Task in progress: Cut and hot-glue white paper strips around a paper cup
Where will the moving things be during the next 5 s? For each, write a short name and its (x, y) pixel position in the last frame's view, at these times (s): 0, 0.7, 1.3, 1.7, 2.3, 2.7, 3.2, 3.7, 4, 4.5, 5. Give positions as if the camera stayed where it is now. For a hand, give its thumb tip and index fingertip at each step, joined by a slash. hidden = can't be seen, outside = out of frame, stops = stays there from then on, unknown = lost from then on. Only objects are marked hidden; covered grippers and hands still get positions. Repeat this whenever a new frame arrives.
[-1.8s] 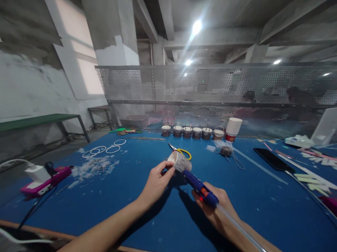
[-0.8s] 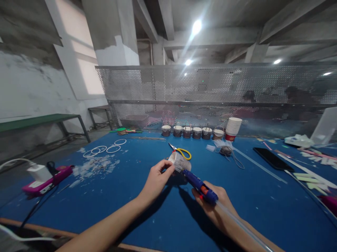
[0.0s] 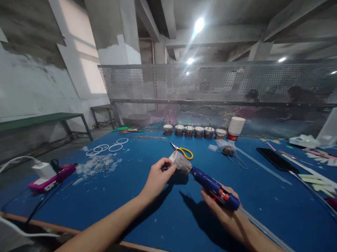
short paper cup with white strips: (181, 162) (176, 165) (175, 162) (177, 163) (177, 163) (178, 164) (179, 169) (181, 168) (176, 165) (170, 160) (171, 159)
blue hot glue gun: (215, 190) (188, 169) (191, 168) (200, 167) (194, 166) (197, 165) (201, 162) (203, 161) (198, 165) (193, 171) (191, 173)
left hand: (176, 166)/(174, 168) (179, 167)/(175, 171) (179, 170)/(175, 171) (177, 167)/(174, 167) (177, 168)/(173, 167) (180, 171)/(176, 169) (174, 172)/(178, 166) (175, 171)/(180, 170) (172, 167)/(172, 160) (168, 163)/(164, 157) (170, 164)/(166, 160)
right hand: (202, 191)/(210, 203) (182, 172)/(182, 171) (185, 171)/(185, 170) (188, 168)/(188, 167) (187, 168)/(188, 168) (187, 166)/(187, 165) (191, 164)/(191, 164) (192, 162)/(192, 162) (188, 168)/(187, 174) (182, 174)/(183, 185) (180, 177)/(181, 187)

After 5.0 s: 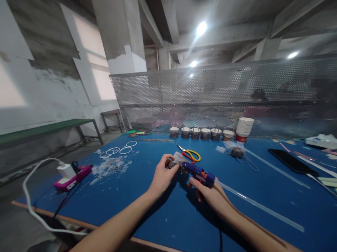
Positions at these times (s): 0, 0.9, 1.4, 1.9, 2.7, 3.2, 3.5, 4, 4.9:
short paper cup with white strips: (179, 160) (180, 161) (180, 160) (179, 160) (179, 160) (180, 160) (184, 162) stops
blue hot glue gun: (199, 174) (198, 176) (197, 176) (196, 176) (198, 175) (212, 169) (210, 162) (206, 160) (203, 163)
left hand: (178, 165)/(174, 161) (176, 161)/(177, 163) (177, 163)/(177, 165) (176, 163)/(176, 165) (176, 163)/(176, 165) (176, 166)/(176, 165) (181, 166)/(179, 170) (187, 172)/(187, 174) (186, 172)/(189, 172)
right hand: (189, 178)/(190, 188) (189, 180)/(194, 187) (190, 179)/(195, 187) (190, 179)/(196, 188) (191, 179)/(196, 186) (198, 169)/(199, 179) (196, 163)/(197, 163) (192, 165)/(194, 159) (191, 169)/(192, 159)

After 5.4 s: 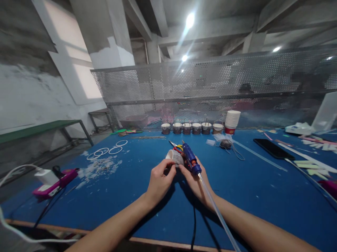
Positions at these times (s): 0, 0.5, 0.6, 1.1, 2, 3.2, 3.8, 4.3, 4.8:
blue hot glue gun: (191, 159) (192, 159) (192, 159) (194, 159) (194, 164) (191, 166) (189, 171) (197, 162) (192, 158)
left hand: (175, 166)/(177, 167) (178, 170)/(181, 170) (178, 169)/(180, 169) (173, 170)/(178, 166) (166, 156)/(166, 159) (169, 159)/(168, 163) (167, 160)/(167, 164) (167, 158)/(167, 162) (176, 163)/(174, 167)
right hand: (180, 165)/(182, 154) (181, 163)/(182, 156) (181, 162)/(182, 157) (182, 163)/(183, 157) (186, 166)/(190, 179) (182, 172)/(195, 183) (182, 173)/(190, 182) (186, 165)/(191, 174) (178, 163)/(183, 159)

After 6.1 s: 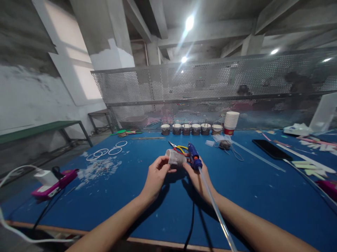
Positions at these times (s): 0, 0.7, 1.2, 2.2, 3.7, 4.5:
short paper cup with white strips: (176, 158) (172, 159) (170, 157) (169, 156) (175, 159) (176, 160)
blue hot glue gun: (194, 156) (196, 157) (186, 171) (185, 171) (194, 157) (192, 157)
left hand: (172, 164)/(173, 161) (171, 161)/(170, 159) (165, 158)/(165, 156) (168, 159)/(169, 159) (174, 161)/(170, 163) (179, 166)/(175, 169)
right hand: (184, 162)/(185, 157) (185, 163)/(186, 161) (177, 176)/(184, 185) (178, 176)/(184, 184) (181, 162)/(183, 159) (180, 164)/(184, 158)

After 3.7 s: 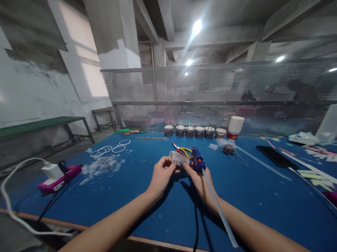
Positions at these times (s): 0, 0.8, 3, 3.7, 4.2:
left hand: (178, 162)/(174, 164) (183, 167)/(179, 170) (170, 168)/(172, 152) (173, 165)/(176, 160) (148, 146)/(149, 149)

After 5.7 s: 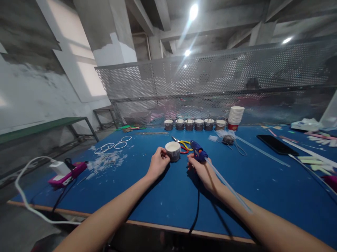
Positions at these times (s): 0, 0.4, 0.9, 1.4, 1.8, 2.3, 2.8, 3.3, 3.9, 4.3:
short paper cup with white strips: (173, 151) (171, 153) (181, 154) (181, 162) (183, 161) (187, 156) (184, 152) (183, 152) stops
blue hot glue gun: (199, 152) (176, 146) (195, 144) (193, 154) (214, 152) (213, 158) (207, 163) stops
left hand: (168, 158)/(166, 155) (167, 159)/(165, 155) (138, 145)/(138, 146) (151, 159)/(159, 153) (181, 162)/(185, 164) (180, 152)/(180, 154) (181, 153)/(178, 151) (182, 156)/(178, 152) (182, 158)/(178, 154) (180, 155)/(177, 154)
right hand: (188, 157)/(189, 157) (175, 154)/(174, 151) (185, 150)/(188, 150) (185, 161)/(187, 158) (201, 158)/(199, 156) (203, 161)/(201, 163) (198, 164)/(196, 173) (199, 166)/(195, 174) (198, 166)/(196, 175) (197, 167)/(195, 177)

